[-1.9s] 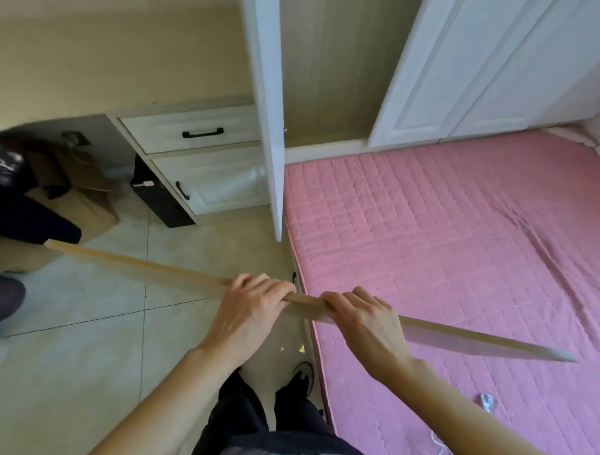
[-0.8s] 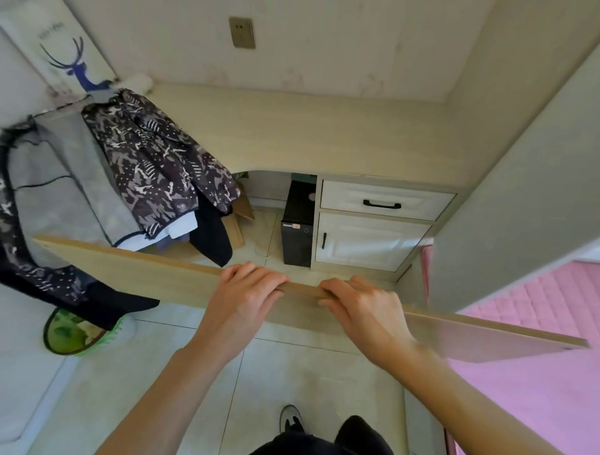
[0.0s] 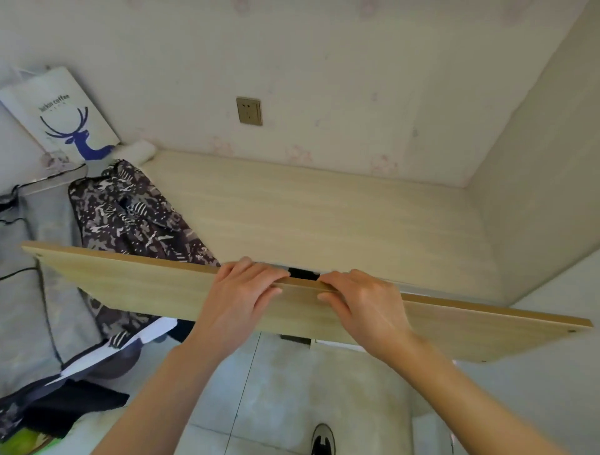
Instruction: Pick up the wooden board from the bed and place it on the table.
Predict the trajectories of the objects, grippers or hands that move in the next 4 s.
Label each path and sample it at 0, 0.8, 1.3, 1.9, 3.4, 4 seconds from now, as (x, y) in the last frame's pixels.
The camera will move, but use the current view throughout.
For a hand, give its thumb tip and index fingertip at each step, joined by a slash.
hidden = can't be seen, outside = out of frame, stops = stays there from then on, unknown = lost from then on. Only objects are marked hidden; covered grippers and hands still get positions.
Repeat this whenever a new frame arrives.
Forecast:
long wooden board: (298, 308) (326, 169) (322, 159) (318, 173) (309, 205) (310, 204)
left hand: (279, 285)/(285, 273) (318, 174)/(324, 171) (318, 165)/(325, 165) (312, 180)/(317, 177) (289, 217)/(288, 205) (290, 214)/(286, 206)
right hand: (324, 293)/(324, 283) (346, 177)/(347, 174) (344, 166)/(343, 165) (335, 178)/(334, 177) (321, 209)/(330, 197) (326, 214)/(328, 202)

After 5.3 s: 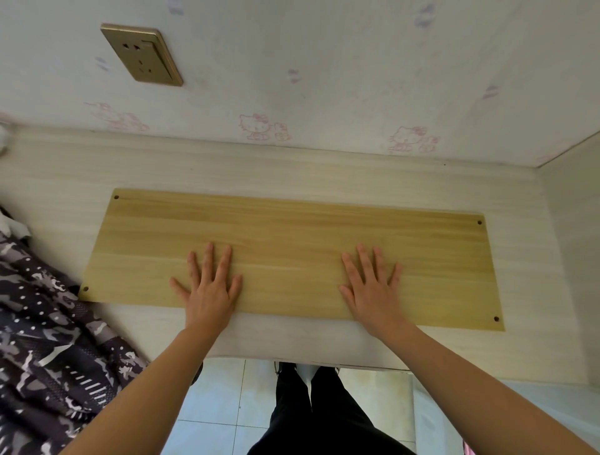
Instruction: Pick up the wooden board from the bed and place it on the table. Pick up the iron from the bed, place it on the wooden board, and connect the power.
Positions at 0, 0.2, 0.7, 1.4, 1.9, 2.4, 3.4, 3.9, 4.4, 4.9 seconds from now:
long wooden board: (294, 259) (296, 260) (302, 264) (272, 285) (272, 285) (272, 285) hidden hidden hidden hidden
left hand: (238, 274)/(226, 249) (238, 274)/(226, 248) (247, 280)/(229, 257) (284, 362)/(288, 343) (331, 450)/(343, 435) outside outside outside outside outside
right hand: (342, 287)/(350, 261) (342, 287)/(350, 263) (345, 286)/(353, 252) (363, 376)/(370, 339) outside outside outside outside outside outside

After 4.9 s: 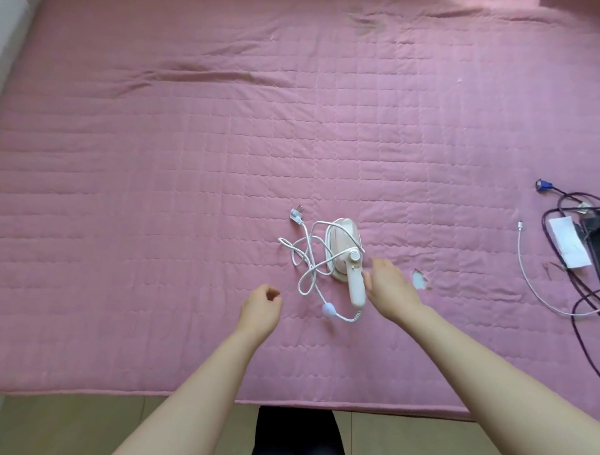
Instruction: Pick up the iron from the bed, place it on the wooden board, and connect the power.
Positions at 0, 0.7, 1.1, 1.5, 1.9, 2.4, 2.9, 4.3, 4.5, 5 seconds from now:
small cream handheld iron: (348, 255) (348, 255) (348, 255) (348, 255) (348, 255) (348, 255) (348, 255) (355, 253) (351, 255) (329, 255)
cream oval iron rest tray: (333, 263) (333, 263) (333, 263) (333, 263) (333, 263) (333, 263) (333, 263) (333, 256) (328, 258) (297, 264)
white power cord with plug: (309, 258) (308, 254) (298, 256) (277, 276) (278, 283) (291, 280) (286, 278) (318, 255) (312, 257) (277, 259)
left hand: (276, 298)/(280, 295) (311, 247)/(291, 246) (300, 258)/(289, 256) (273, 270)/(268, 274) (275, 277)/(273, 285) (316, 283)/(277, 256) (292, 284)/(285, 280) (332, 264)/(326, 257) (331, 268)/(324, 262) (296, 275)/(289, 270)
right hand: (366, 271)/(373, 269) (353, 240)/(355, 248) (326, 242)/(330, 248) (327, 265)/(321, 261) (316, 301)/(308, 278) (310, 307)/(307, 285) (314, 308)/(307, 296) (347, 269)/(359, 274) (346, 274)/(357, 279) (330, 292)/(344, 297)

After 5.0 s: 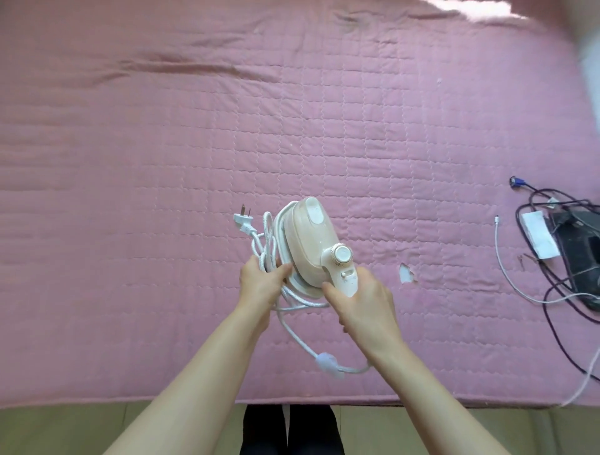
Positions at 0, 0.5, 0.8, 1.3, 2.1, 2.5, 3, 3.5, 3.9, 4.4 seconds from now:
small cream handheld iron: (323, 249) (297, 337) outside hidden hidden hidden hidden hidden hidden hidden
cream oval iron rest tray: (291, 258) outside hidden hidden hidden hidden hidden hidden hidden hidden
white power cord with plug: (268, 255) (160, 362) outside outside hidden hidden hidden hidden hidden hidden
left hand: (289, 270)/(282, 265) (206, 358)/(189, 351) outside outside unknown
right hand: (327, 284)/(340, 289) (316, 332)/(342, 337) outside/(318, 445) outside unknown

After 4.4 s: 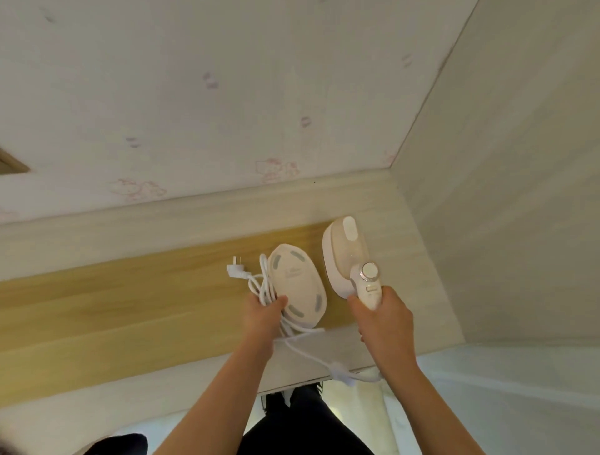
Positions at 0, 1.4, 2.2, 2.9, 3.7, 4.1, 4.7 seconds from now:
small cream handheld iron: (353, 265) (333, 268) (331, 268) (338, 259) stops
cream oval iron rest tray: (297, 286) (308, 264) stops
white power cord with plug: (265, 289) (235, 290) (226, 293) (212, 292) (163, 294) (159, 313) (60, 295)
left hand: (284, 298)/(275, 292) (253, 293)/(252, 295) (245, 296)/(244, 293) (221, 280)/(224, 276) (123, 273)/(120, 271) (88, 269)/(92, 270) outside
right hand: (351, 294)/(364, 304) (336, 290)/(349, 295) (329, 283)/(353, 281) (241, 299)/(241, 315) (293, 277)/(285, 283) (212, 277)/(211, 261) (143, 289)/(157, 302)

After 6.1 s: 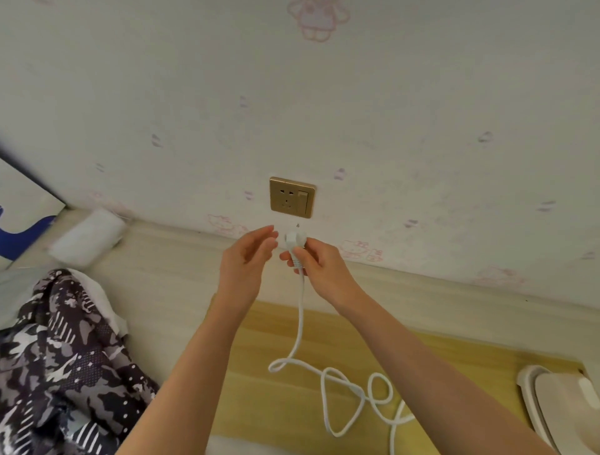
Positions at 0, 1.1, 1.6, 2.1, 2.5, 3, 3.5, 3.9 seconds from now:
white power cord with plug: (300, 324) (299, 309) (297, 309) (297, 310) (297, 307) (320, 309) stops
left hand: (271, 240)/(274, 227) (279, 217)/(277, 204) (279, 216)/(280, 202) (278, 215)/(277, 201) (276, 214)/(278, 202) (281, 241)/(281, 230) (333, 420)/(330, 397) outside
right hand: (296, 246)/(286, 242) (288, 219)/(284, 225) (287, 218)/(285, 226) (286, 215)/(285, 225) (287, 215)/(287, 224) (317, 264)/(323, 250) (396, 424)/(392, 392) outside

